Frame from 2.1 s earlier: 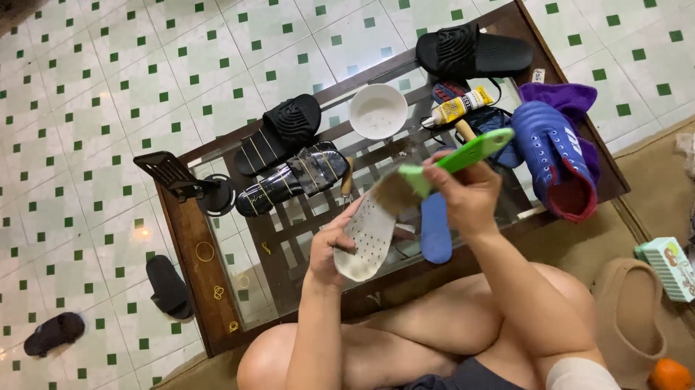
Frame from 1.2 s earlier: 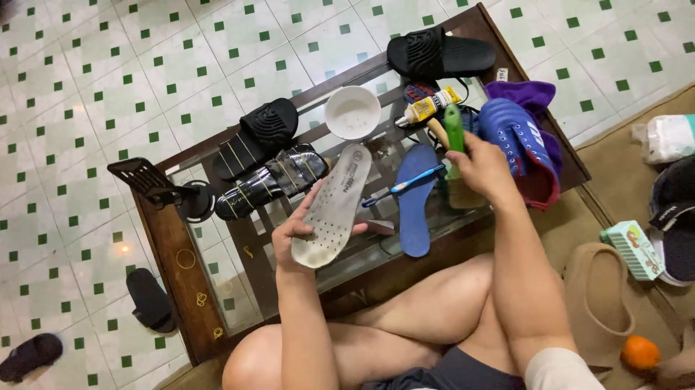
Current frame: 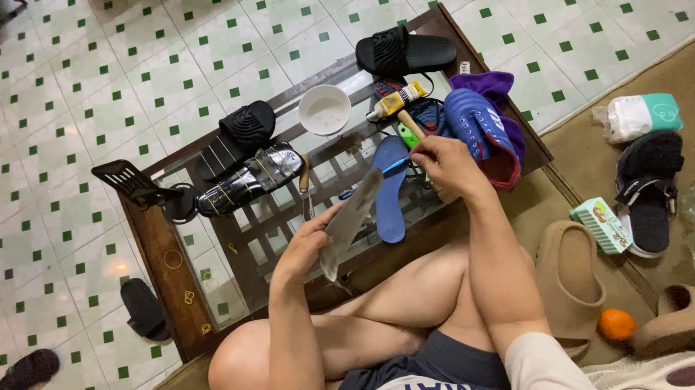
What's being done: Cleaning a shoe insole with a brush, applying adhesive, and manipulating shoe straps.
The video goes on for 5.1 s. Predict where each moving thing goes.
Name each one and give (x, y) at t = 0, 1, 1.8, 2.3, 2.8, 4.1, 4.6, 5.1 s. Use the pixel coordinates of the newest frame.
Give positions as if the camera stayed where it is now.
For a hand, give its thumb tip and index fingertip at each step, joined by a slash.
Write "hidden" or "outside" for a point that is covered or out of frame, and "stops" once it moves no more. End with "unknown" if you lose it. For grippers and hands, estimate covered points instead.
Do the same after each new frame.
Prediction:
gray perforated insole: (350, 222) (359, 199) (338, 189) (231, 226) (237, 226) (211, 223) (254, 237) (275, 235)
black shoelace: (424, 104) (424, 104) (424, 104) (424, 104) (434, 107) hidden hidden (334, 166)
left hand: (330, 243)/(345, 200) (326, 204)/(313, 180) (278, 185)/(274, 176) (183, 218)/(176, 208) (196, 226)/(185, 219) (164, 220)/(169, 213) (219, 224)/(215, 216) (258, 221)/(249, 217)
right hand: (413, 160)/(414, 159) (376, 197)/(372, 202) (365, 197)/(362, 197) (369, 188)/(379, 192) (432, 122)/(446, 122) unknown

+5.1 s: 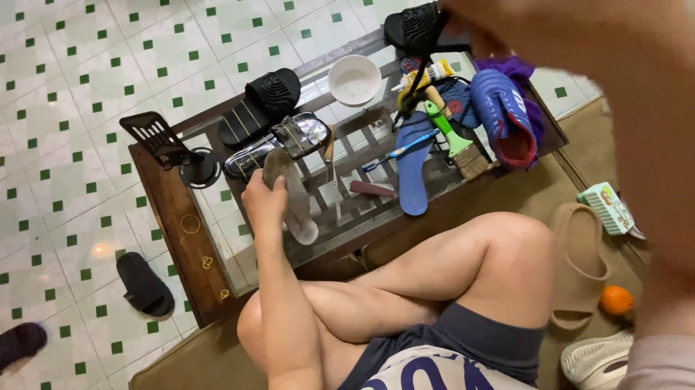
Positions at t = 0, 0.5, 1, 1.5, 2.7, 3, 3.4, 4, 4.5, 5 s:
gray perforated insole: (293, 198) (295, 168) stops
black shoelace: (416, 81) (342, 126) (351, 150) (359, 141) (355, 142) (357, 140) (361, 141) (365, 130) (392, 103) (367, 144)
left hand: (282, 179)/(272, 175) (355, 167)/(357, 168) (338, 159)/(338, 153) (353, 165)/(356, 168) (358, 160)/(360, 169) (354, 159)/(356, 168) (348, 160)/(352, 166) (333, 161)/(338, 169) (282, 155)/(283, 155) (349, 164)/(352, 171)
right hand: outside/(482, 6) (351, 134)/(343, 136) (357, 164)/(355, 159) (372, 150)/(372, 155) (365, 168)/(371, 172) (367, 162)/(365, 161) (372, 147)/(374, 153) (399, 118)/(400, 124) (543, 56)/(538, 60) (364, 162)/(361, 157)

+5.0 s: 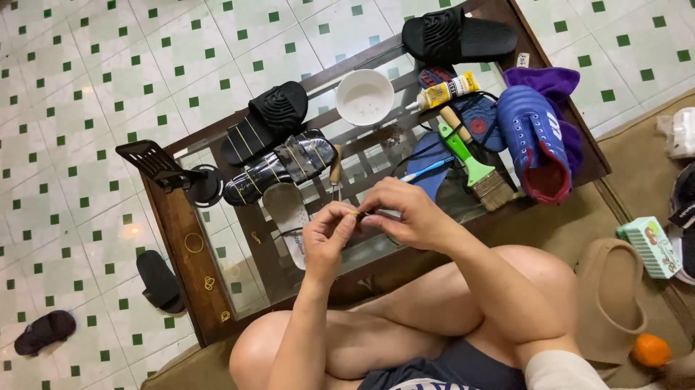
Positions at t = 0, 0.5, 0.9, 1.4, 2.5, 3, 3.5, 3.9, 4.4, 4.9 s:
yellow rubber band: (356, 209) (355, 214) (362, 217) hidden (370, 213) (376, 219) (392, 195) (383, 209) (375, 214) (361, 221)
left hand: (349, 214)/(354, 220) (347, 219)/(350, 217) (359, 218)/(360, 215) (366, 220)/(366, 222) (313, 232)/(320, 240) (350, 221)/(343, 205) (324, 218)/(339, 218) (295, 212)/(304, 208) (368, 217)/(373, 210) (348, 209)/(349, 214)
right hand: (363, 221)/(361, 214) (368, 215)/(368, 220) (369, 214)/(368, 217) (367, 214)/(369, 219) (379, 208)/(387, 213) (384, 219)/(394, 225) (403, 189)/(409, 200) (391, 206)/(401, 214) (381, 211)/(388, 217) (376, 228)/(385, 235)

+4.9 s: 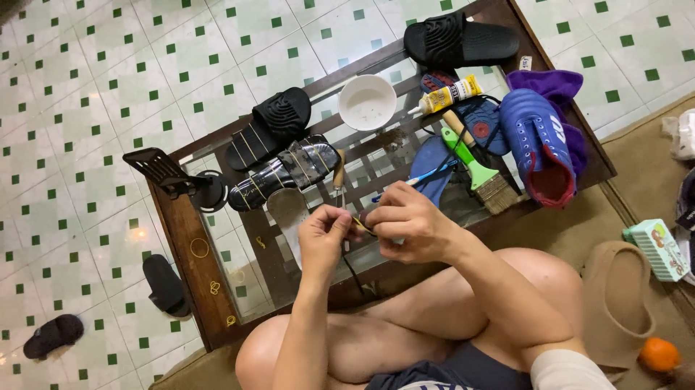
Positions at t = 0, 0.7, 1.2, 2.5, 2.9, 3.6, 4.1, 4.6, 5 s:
black shoelace: (358, 229) (363, 218) (358, 219) (362, 210) (366, 220) (364, 232) (351, 232) (338, 243) (293, 263)
yellow rubber band: (359, 224) (368, 212) (357, 215) (354, 208) (370, 216) (369, 222) (368, 227) (349, 238) (319, 252)
left hand: (347, 213)/(348, 218) (365, 219)/(363, 212) (340, 214)/(343, 217) (341, 213)/(347, 215) (364, 226)/(369, 227) (361, 229)/(367, 233) (320, 230)/(323, 233) (304, 258)/(303, 233) (188, 299)/(197, 298)
right hand: (374, 231)/(383, 239) (375, 209)/(373, 216) (366, 210)/(370, 215) (370, 215)/(363, 201) (373, 220)/(375, 220) (370, 229)/(372, 236) (372, 221)/(378, 232) (359, 223)/(362, 239) (336, 245)/(342, 248)

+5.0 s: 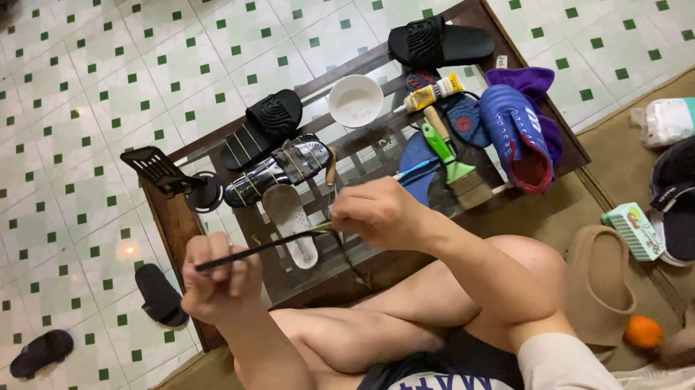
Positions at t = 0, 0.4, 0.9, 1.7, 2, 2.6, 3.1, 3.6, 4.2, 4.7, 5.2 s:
black shoelace: (299, 237) (296, 203) (298, 190) (310, 214) (361, 229) (329, 234) (334, 248) (304, 223) (358, 226) (343, 208) (321, 227)
yellow rubber band: (323, 227) (327, 187) (176, 238) hidden hidden (345, 229) (336, 225) (386, 162) (382, 175) (378, 187) (383, 193)
left hand: (197, 271)/(205, 271) (177, 246)/(198, 250) outside (225, 215)/(248, 236) (297, 241)/(285, 213) (300, 233)/(303, 245) (305, 241)/(309, 255) (126, 310)/(156, 314) (370, 233)/(360, 229) (295, 223)/(304, 227) (220, 245)/(222, 242)
right hand: (339, 221)/(345, 222) (359, 186)/(349, 185) (466, 120)/(466, 122) (348, 212)/(343, 212) (356, 232)/(352, 230) (361, 231)/(353, 230) (349, 226)/(338, 229) (388, 168)/(382, 174) (370, 209)/(364, 225) (390, 186)/(389, 198) (426, 163)/(415, 174)

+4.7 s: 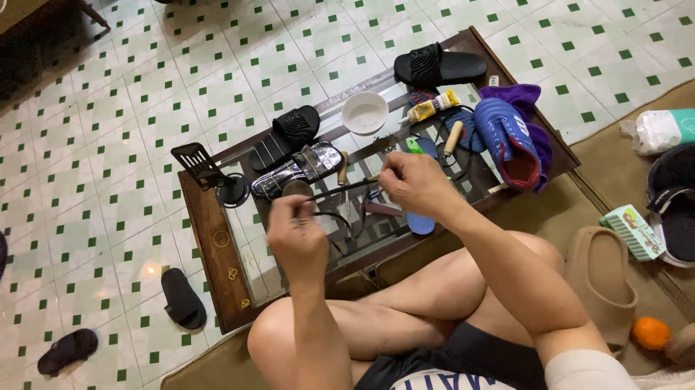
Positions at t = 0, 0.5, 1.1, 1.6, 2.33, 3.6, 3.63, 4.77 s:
black shoelace: (345, 191) (326, 212) (382, 193) (386, 181) (304, 247) (401, 137) (401, 144) (425, 107)
yellow rubber band: (376, 177) (380, 181) (385, 187) (426, 147) hidden hidden hidden hidden
left hand: (304, 198)/(311, 202) (237, 225)/(239, 223) (386, 197)/(379, 203) (345, 192)/(350, 206) (149, 268)/(149, 259) (82, 232)/(95, 228) (89, 228)/(101, 226) (323, 205)/(332, 206)
right hand: (386, 175)/(386, 188) (417, 158)/(408, 168) (398, 173)/(393, 188) (443, 135)/(437, 142) (570, 106)/(564, 105) unknown

